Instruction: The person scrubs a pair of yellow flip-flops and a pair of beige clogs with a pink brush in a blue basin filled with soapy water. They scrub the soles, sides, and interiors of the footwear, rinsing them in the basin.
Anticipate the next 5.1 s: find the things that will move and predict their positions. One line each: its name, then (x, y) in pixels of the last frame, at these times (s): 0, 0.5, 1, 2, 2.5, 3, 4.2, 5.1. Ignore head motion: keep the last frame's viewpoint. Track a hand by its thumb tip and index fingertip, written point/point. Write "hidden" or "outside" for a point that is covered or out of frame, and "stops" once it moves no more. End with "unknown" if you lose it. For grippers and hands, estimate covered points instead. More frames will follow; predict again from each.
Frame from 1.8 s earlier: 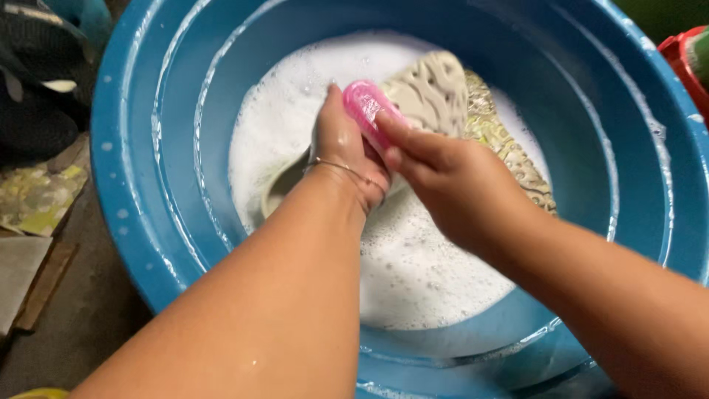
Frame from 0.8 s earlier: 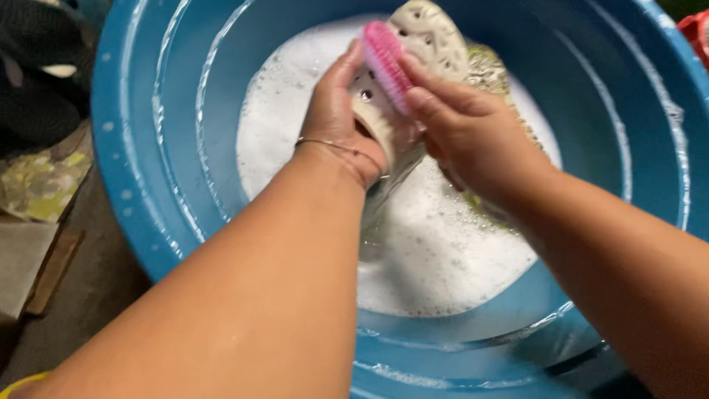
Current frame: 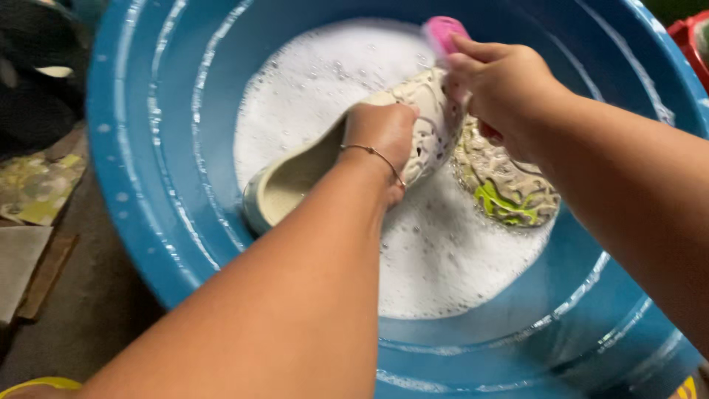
pink scrub brush: (448, 42) (483, 68) (429, 104) (481, 74) (435, 59) (459, 117) (503, 168) (467, 172)
beige clog with green-patterned sole: (354, 150) (387, 150) (403, 163) (417, 133) (360, 147) (352, 156) (418, 245) (418, 245)
left hand: (414, 108)/(419, 111) (427, 112)/(439, 121) (377, 99)/(418, 97) (400, 87)/(417, 102) (404, 103)/(411, 114) (425, 129)/(401, 161) (395, 103)/(395, 115) (442, 145)/(423, 143)
right hand: (457, 64)/(445, 55) (476, 85)/(469, 79) (436, 130)/(427, 107) (491, 95)/(480, 76) (449, 90)/(429, 67) (463, 127)/(464, 137) (539, 153)/(579, 238) (491, 160)/(524, 234)

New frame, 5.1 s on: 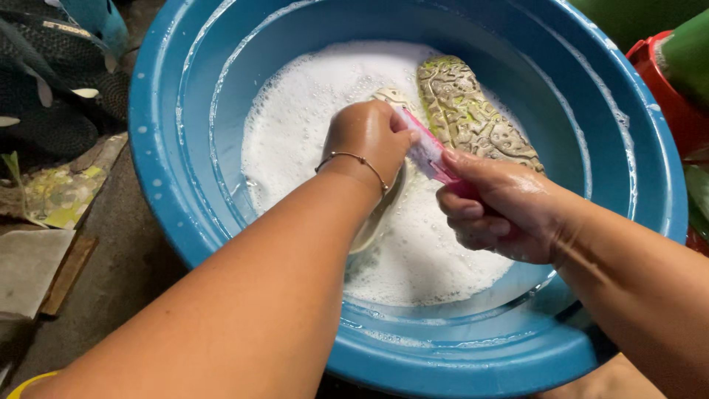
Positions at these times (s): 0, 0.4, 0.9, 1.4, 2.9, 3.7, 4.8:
pink scrub brush: (432, 153) (438, 132) (429, 130) (461, 128) (424, 82) (379, 77) (436, 153)
beige clog with green-patterned sole: (382, 188) (382, 188) (382, 188) (382, 188) (354, 108) (388, 124) (364, 108)
left hand: (416, 138)/(400, 137) (402, 96)/(401, 104) (355, 63)/(359, 71) (299, 107)/(296, 128) (367, 107)/(321, 69) (403, 113)/(395, 88) (404, 86)/(373, 32)
right hand: (452, 144)/(478, 200) (464, 124)/(483, 181) (457, 128)/(435, 154) (457, 135)/(451, 142) (435, 65)/(414, 67) (420, 126)/(410, 109) (451, 140)/(459, 149)

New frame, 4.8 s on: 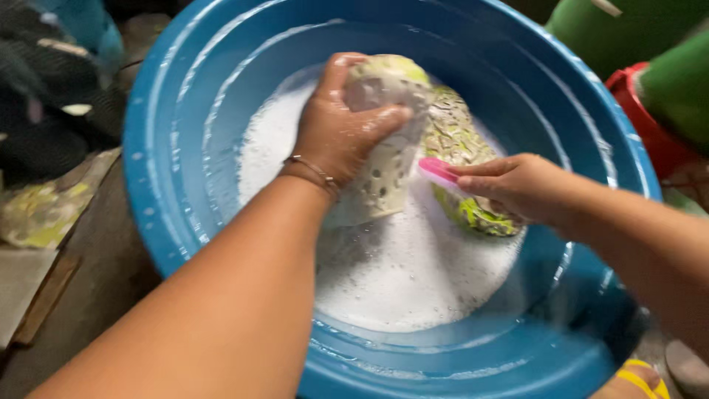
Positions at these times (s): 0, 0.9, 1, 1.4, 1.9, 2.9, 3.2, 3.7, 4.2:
pink scrub brush: (443, 175) (443, 255) (422, 243) (382, 144) (355, 103) (396, 149) (316, 89) (405, 223) (437, 174)
beige clog with green-patterned sole: (379, 144) (379, 92) (354, 109) (351, 105) (343, 109) (376, 158) (364, 163) (372, 132) (416, 95)
left hand: (413, 112)/(383, 60) (311, 45)/(249, 48) (295, 92)/(226, 82) (280, 136)/(223, 85) (300, 140)/(239, 101) (284, 178)/(304, 135) (286, 176)/(292, 130) (304, 153)/(249, 130) (290, 72)/(288, 70)
right hand: (459, 164)/(465, 172) (426, 228)/(412, 210) (412, 211)/(412, 215) (381, 151)/(377, 133) (358, 131)/(357, 105) (385, 150)/(373, 138) (327, 119)/(312, 95) (392, 173)/(384, 167) (478, 107)/(422, 130)

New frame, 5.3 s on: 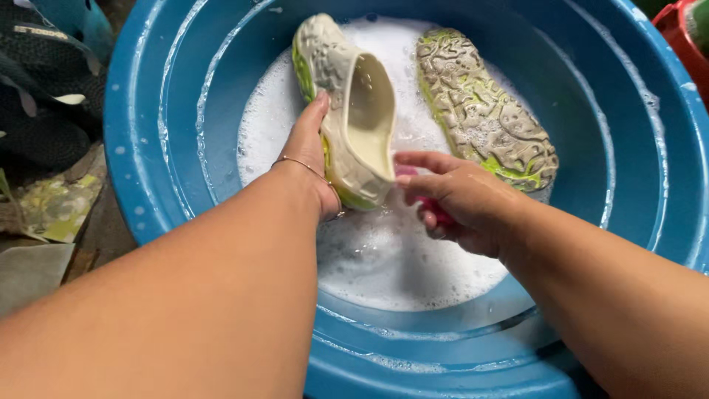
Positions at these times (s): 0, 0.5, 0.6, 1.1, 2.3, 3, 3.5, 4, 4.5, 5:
pink scrub brush: (419, 188) (421, 113) (396, 129) (393, 98) (418, 176) (363, 160) (360, 130) (353, 121) (352, 150) (396, 133)
beige clog with green-patterned sole: (346, 113) (344, 104) (350, 107) (373, 101) (359, 142) (336, 133) (347, 125) (336, 110) (340, 111) (346, 134)
left hand: (320, 91)/(366, 111) (303, 90)/(356, 111) (307, 86)/(359, 111) (334, 62)/(396, 100) (372, 142)/(350, 163) (321, 118)/(347, 155) (310, 93)/(329, 132) (283, 95)/(329, 115) (287, 98)/(327, 124) (291, 98)/(323, 134)
right hand: (407, 186)/(395, 171) (438, 155)/(430, 117) (426, 184)/(411, 136) (404, 114)/(397, 93) (434, 188)/(428, 191) (372, 189)/(367, 161) (373, 166)/(358, 146) (386, 168)/(376, 158) (369, 196)/(345, 152) (393, 161)/(387, 140)

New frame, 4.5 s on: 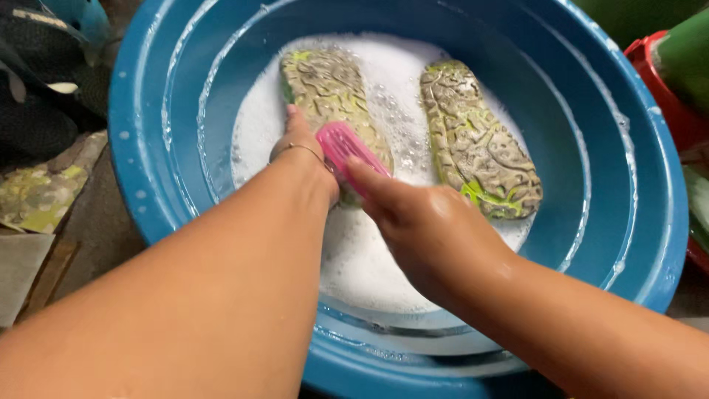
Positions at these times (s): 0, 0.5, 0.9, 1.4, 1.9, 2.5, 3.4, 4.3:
pink scrub brush: (352, 156) (391, 145) (379, 153) (390, 138) (425, 172) (348, 150) (377, 99) (399, 160)
beige clog with green-patterned sole: (335, 120) (338, 142) (350, 163) (358, 170) (348, 143) (354, 173) (395, 217) (383, 227)
left hand: (286, 102)/(320, 132) (289, 103)/(316, 140) (315, 121)/(328, 157) (316, 127)/(319, 170) (318, 120)/(311, 150) (286, 75)/(333, 103) (333, 80)/(342, 137) (337, 99)/(334, 147)
right hand: (366, 201)/(345, 158) (388, 170)/(382, 150) (382, 175)/(371, 151) (394, 176)/(382, 145) (422, 201)/(418, 176) (357, 181)/(333, 140) (390, 131)/(382, 118) (394, 188)/(382, 183)

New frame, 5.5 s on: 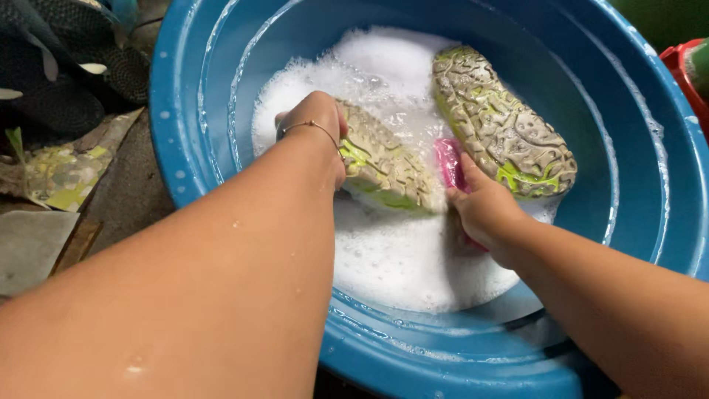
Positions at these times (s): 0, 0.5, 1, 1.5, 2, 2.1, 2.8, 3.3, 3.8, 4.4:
pink scrub brush: (451, 166) (400, 122) (435, 155) (393, 112) (358, 102) (350, 71) (369, 71) (410, 127) (420, 126) (367, 141)
beige clog with green-patterned sole: (377, 158) (373, 148) (377, 150) (376, 150) (367, 137) (362, 130) (374, 136) (356, 131) (362, 137) (364, 128)
left hand: (336, 101)/(316, 126) (325, 80)/(327, 113) (339, 76)/(324, 105) (343, 84)/(339, 119) (301, 85)/(323, 101) (304, 79)/(328, 103) (322, 66)/(323, 104) (316, 78)/(303, 121) (327, 92)/(310, 129) (326, 95)/(303, 131)
right hand: (448, 195)/(461, 160) (403, 155)/(393, 139) (424, 162)/(414, 145) (394, 144)/(390, 119) (355, 132)/(344, 102) (369, 119)/(357, 104) (374, 110)/(358, 94) (419, 160)/(412, 146) (423, 147)/(412, 138) (386, 189)/(373, 156)

